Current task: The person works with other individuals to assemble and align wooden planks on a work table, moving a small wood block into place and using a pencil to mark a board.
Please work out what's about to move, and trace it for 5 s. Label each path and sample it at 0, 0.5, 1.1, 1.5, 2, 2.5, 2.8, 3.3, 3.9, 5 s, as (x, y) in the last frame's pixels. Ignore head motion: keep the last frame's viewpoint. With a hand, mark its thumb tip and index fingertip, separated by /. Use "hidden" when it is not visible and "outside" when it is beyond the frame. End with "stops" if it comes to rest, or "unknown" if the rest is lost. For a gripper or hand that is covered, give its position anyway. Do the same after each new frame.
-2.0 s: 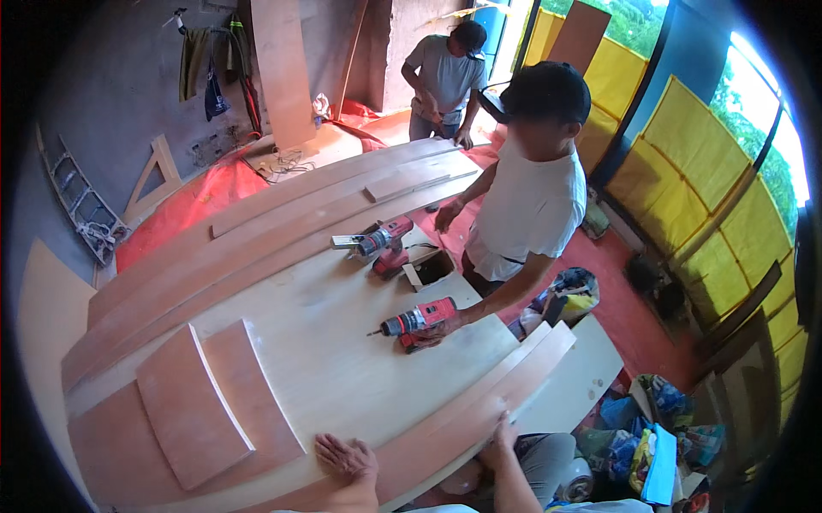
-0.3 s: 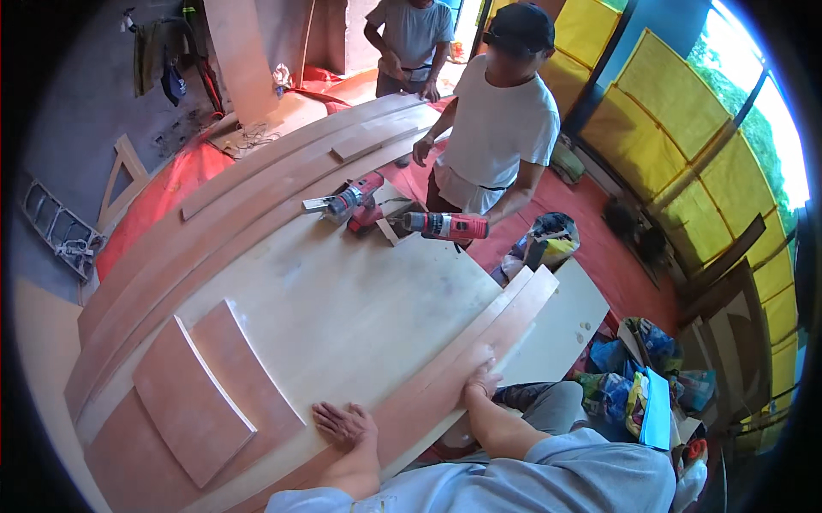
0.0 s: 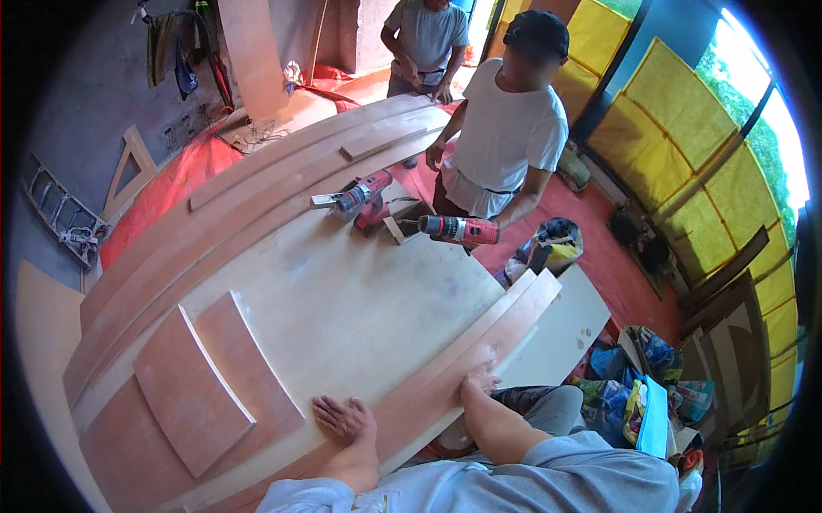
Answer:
right hand: (495, 357)/(495, 378) (494, 360)/(494, 380) (493, 362)/(494, 382) (493, 359)/(494, 380) (492, 357)/(493, 379) (492, 357)/(492, 379) (493, 357)/(492, 379) (486, 356)/(488, 364) (551, 390)/(571, 377) (550, 383)/(572, 376)

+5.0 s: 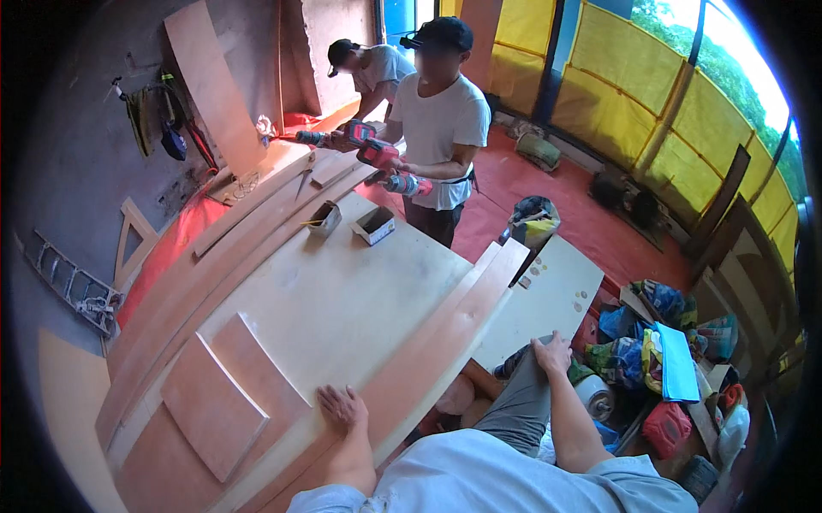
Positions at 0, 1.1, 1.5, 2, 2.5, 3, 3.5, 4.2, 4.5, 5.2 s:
right hand: (535, 339)/(558, 329) (549, 341)/(566, 340) (562, 341)/(574, 344) (569, 340)/(576, 346) (569, 337)/(575, 343) (565, 335)/(571, 341) stops

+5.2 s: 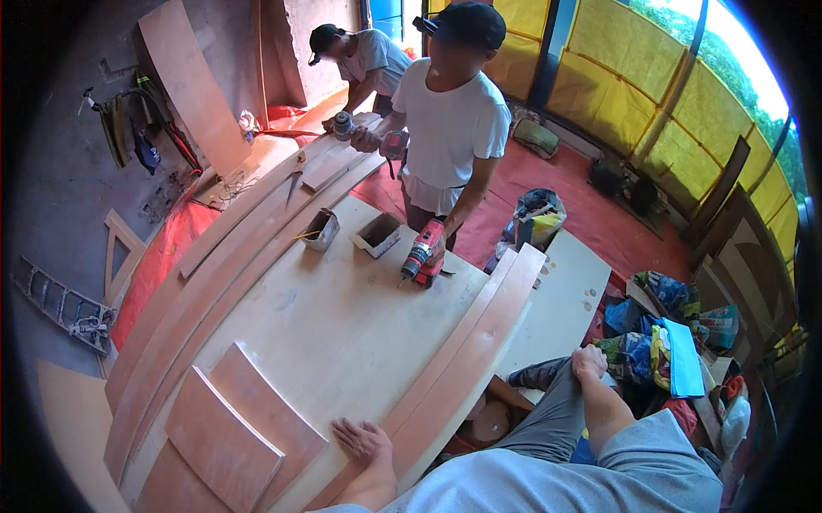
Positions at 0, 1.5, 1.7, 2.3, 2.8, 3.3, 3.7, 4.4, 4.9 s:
right hand: (583, 346)/(587, 351) (583, 349)/(587, 352) (583, 348)/(587, 352) (584, 347)/(588, 351) (583, 345)/(588, 350) (583, 346)/(588, 349) (582, 346)/(587, 350) (576, 345)/(580, 347) (565, 344)/(569, 345)

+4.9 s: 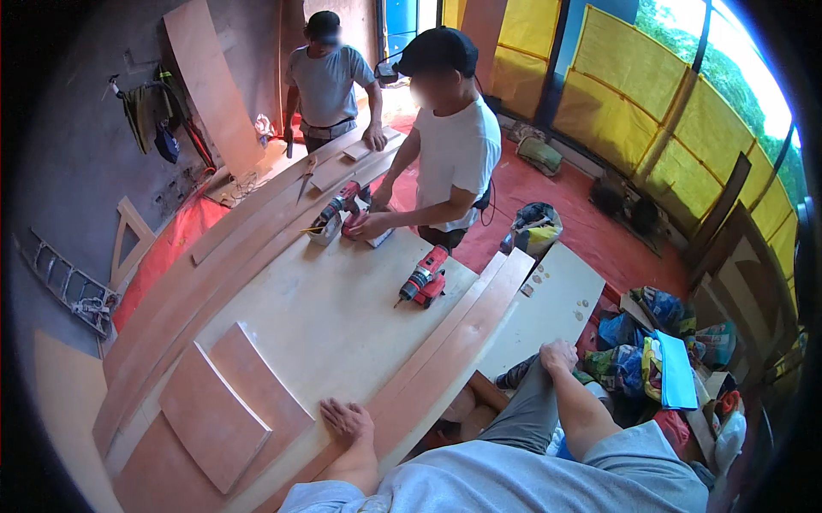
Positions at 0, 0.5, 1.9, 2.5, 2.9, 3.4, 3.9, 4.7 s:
red cordless drill: (425, 277) (425, 277) (418, 274) (381, 311) (326, 360) (324, 369) (337, 370) (337, 370)
left hand: (351, 401)/(329, 396) (349, 400)/(327, 395) (406, 294)/(393, 289) (367, 339)/(354, 337) (316, 386)/(303, 382) (312, 395)/(297, 384) (336, 335)/(322, 329) (338, 334)/(330, 344)

